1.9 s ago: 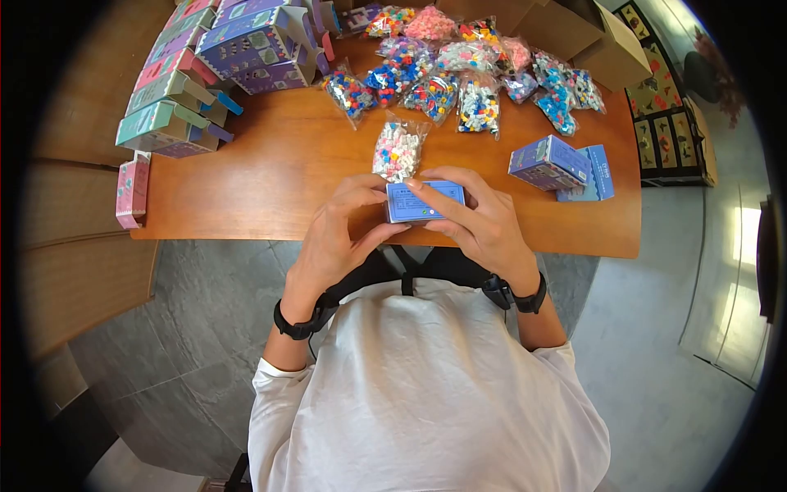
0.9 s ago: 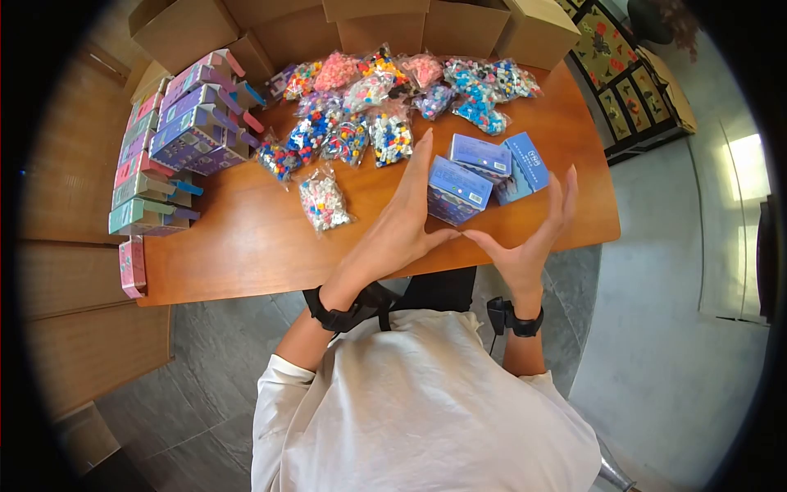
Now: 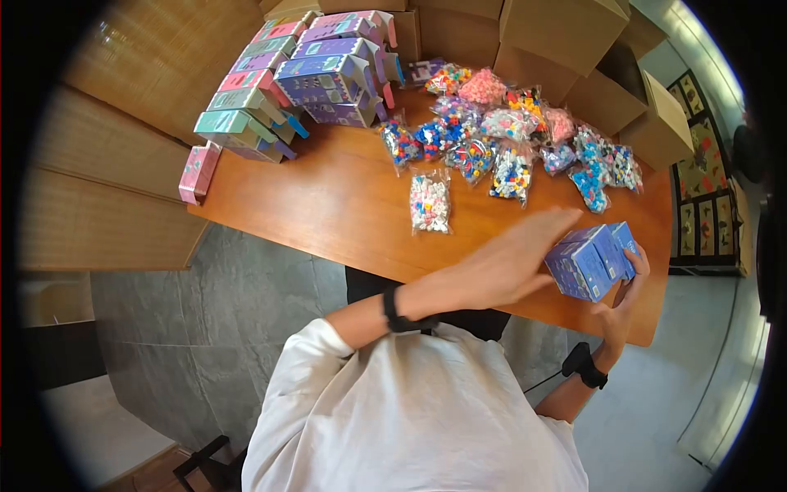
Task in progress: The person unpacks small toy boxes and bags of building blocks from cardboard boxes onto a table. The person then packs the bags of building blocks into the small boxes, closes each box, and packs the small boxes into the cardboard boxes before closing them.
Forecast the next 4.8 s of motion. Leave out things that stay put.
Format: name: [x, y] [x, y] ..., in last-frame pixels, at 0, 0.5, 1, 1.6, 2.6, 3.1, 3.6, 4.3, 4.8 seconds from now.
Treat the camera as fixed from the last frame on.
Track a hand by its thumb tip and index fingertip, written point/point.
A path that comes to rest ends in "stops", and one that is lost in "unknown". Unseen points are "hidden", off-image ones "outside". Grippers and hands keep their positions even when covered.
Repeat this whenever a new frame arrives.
purple toy box: [322, 80] [342, 80] [391, 176] [471, 259] [487, 250] [487, 256] [467, 256] [475, 258] [486, 251]
bag of light blue blocks: [590, 148] [590, 148] [590, 148] [643, 146] [490, 272] [475, 310] [499, 280] [527, 282] [509, 277]
left hand: [551, 278]/[574, 212] [307, 99]/[321, 57] [372, 195]/[336, 147] [450, 281]/[446, 256] [459, 279]/[460, 244] [467, 284]/[467, 247] stops
right hand: [591, 309]/[633, 247] [659, 304]/[684, 263] [627, 191]/[637, 178] [647, 151]/[636, 140] [499, 295]/[486, 256] [486, 324]/[472, 295] [520, 304]/[511, 271] [523, 298]/[530, 268] [507, 307]/[518, 275]

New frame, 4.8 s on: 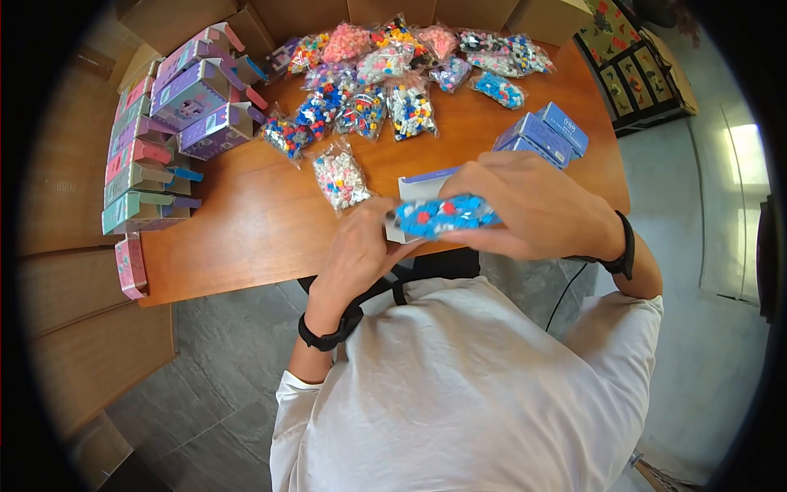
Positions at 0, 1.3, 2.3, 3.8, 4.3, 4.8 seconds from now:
periwinkle toy box: [526, 150] [526, 150] [526, 150] [565, 182] [628, 185] [690, 74]
purple toy box: [541, 137] [541, 137] [541, 137] [538, 159] [563, 158] [637, 40]
purple toy box: [418, 197] [437, 210] [484, 205] [519, 219] [593, 221] [701, 107]
left hand: [419, 240]/[394, 209] [422, 242]/[407, 216] [466, 228]/[485, 181] [509, 243]/[507, 149] [555, 286]/[558, 169] [557, 23]/outside
right hand: [459, 247]/[455, 209] [454, 219]/[448, 197] [578, 209]/[594, 182] [500, 238]/[565, 171] [611, 239]/[602, 165] [722, 128]/[691, 77]

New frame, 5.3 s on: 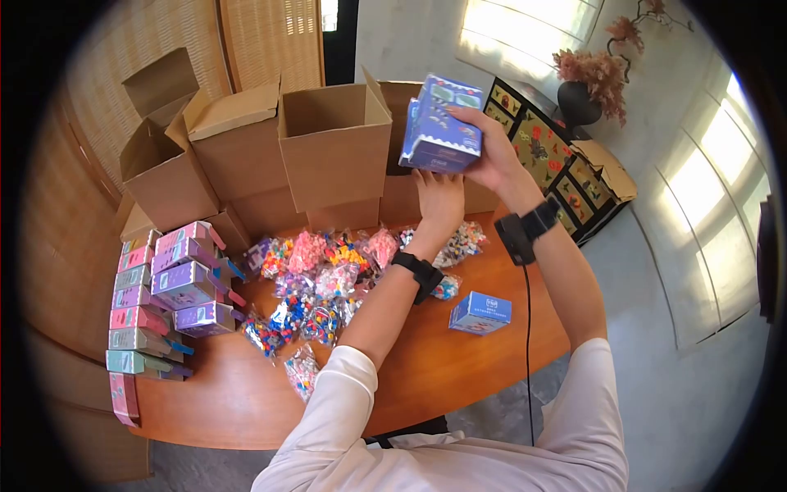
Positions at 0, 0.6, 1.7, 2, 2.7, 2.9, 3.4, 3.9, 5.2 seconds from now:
periwinkle toy box: [440, 113] [412, 123] hidden hidden hidden hidden hidden hidden hidden
purple toy box: [445, 92] [403, 101] hidden hidden hidden hidden hidden hidden hidden
light blue toy box: [481, 314] [481, 314] [481, 314] [481, 314] [481, 314] [481, 313] [518, 280] [435, 136] [422, 158]
purple toy box: [443, 139] [423, 144] [400, 152] hidden hidden hidden hidden hidden hidden
cardboard box: [412, 172] [406, 180] [403, 188] [403, 185] [413, 182] [417, 174] [414, 169] [416, 187] [426, 178]
left hand: [455, 188]/[452, 170] [452, 196]/[453, 173] [469, 206]/[465, 184] [464, 203]/[468, 175] [453, 204]/[452, 162] [455, 203]/[445, 175] [447, 198]/[441, 184] [459, 206]/[456, 181] [427, 194]/[419, 157]
right hand: [456, 109]/[436, 107] [396, 113]/[405, 111] [387, 140]/[404, 137] [393, 147]/[424, 130] [492, 340]/[494, 288] [483, 324]/[487, 300] [529, 278]/[536, 255] [438, 117]/[441, 109] [449, 129]/[451, 123]

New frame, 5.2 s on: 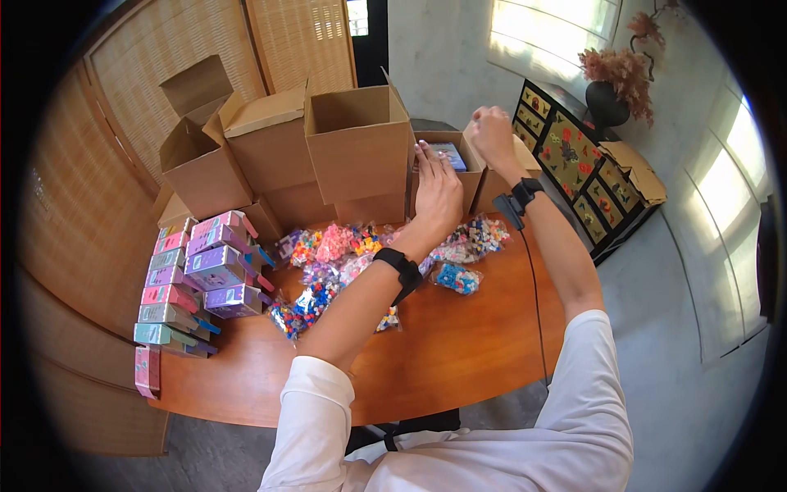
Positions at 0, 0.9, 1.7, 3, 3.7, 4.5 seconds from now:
cardboard box: [448, 175] [442, 170] [440, 174] [434, 188] [429, 193] [429, 193]
mint green toy box: [166, 336] [166, 336] [166, 336] [166, 336] [165, 340] [203, 391]
left hand: [448, 190]/[440, 154] [456, 196]/[465, 161] [460, 203]/[465, 166] [353, 364]/[343, 312] [147, 353]/[139, 330] [205, 413]/[157, 388]
right hand: [471, 128]/[472, 122] [452, 120]/[465, 124] [450, 159]/[445, 150] [449, 183]/[446, 161] [473, 387]/[471, 375] [355, 370]/[335, 358]

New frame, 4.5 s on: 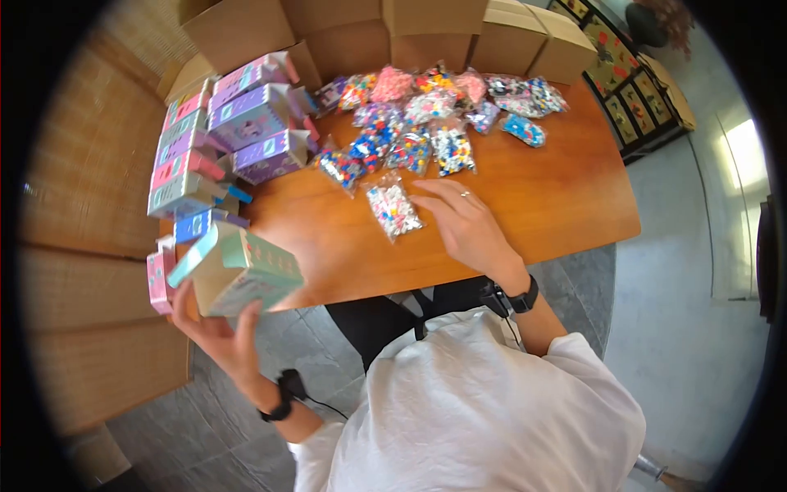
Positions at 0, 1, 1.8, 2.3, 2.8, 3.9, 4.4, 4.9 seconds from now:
mint green toy box: [242, 271] [332, 282] [405, 235] [404, 232] [411, 225] [426, 227] [424, 226] [508, 177]
bag of white and pink blocks: [392, 208] [404, 218] [505, 235] [451, 241] [429, 235] hidden hidden hidden
left hand: [247, 300]/[179, 282] [345, 302]/[296, 294] [403, 262]/[369, 235] [405, 255]/[381, 229] [411, 258]/[380, 228] [404, 247]/[383, 213] [409, 255]/[401, 220] [187, 244]/[180, 219]
right hand: [442, 211]/[422, 195] [427, 226]/[396, 211] [491, 253]/[489, 213] [458, 246]/[440, 209] [438, 246]/[433, 210] [442, 240]/[430, 216] [438, 240]/[425, 213] [526, 188]/[527, 161]

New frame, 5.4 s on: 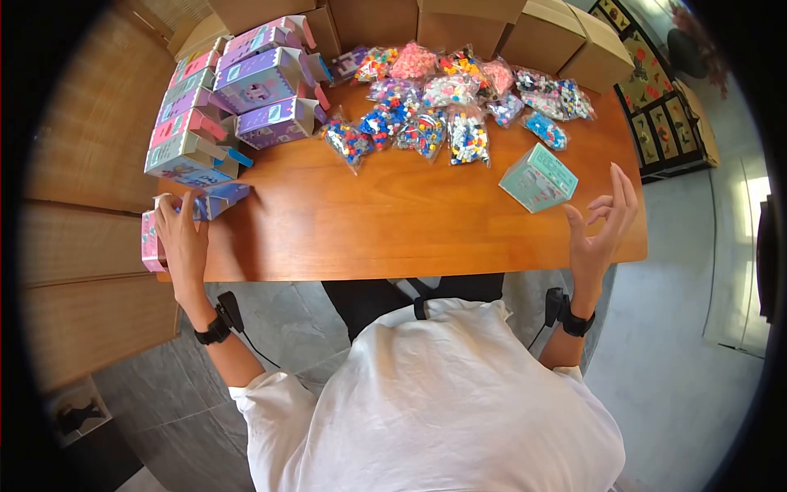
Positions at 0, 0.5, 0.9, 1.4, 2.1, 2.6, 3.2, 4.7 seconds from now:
dark blue toy box: [211, 203] [330, 223] [349, 232] [380, 229] [399, 234] [395, 224] [398, 227] [531, 208]
bag of dark blue and red blocks: [385, 122] [385, 122] [375, 119] [455, 129] [417, 197] [394, 226] hidden hidden
left hand: [197, 222]/[194, 190] [322, 247]/[283, 214] [346, 258]/[333, 233] [372, 255]/[335, 224] [384, 251]/[349, 220] [388, 252]/[353, 215] [381, 250]/[375, 233] [169, 180]/[159, 143]
right hand: [565, 199]/[612, 165] [437, 187]/[426, 157] [382, 134]/[365, 114] [477, 132]/[463, 106] [414, 223]/[418, 176] [428, 229]/[413, 193] [408, 237]/[399, 203] [520, 213]/[538, 175]

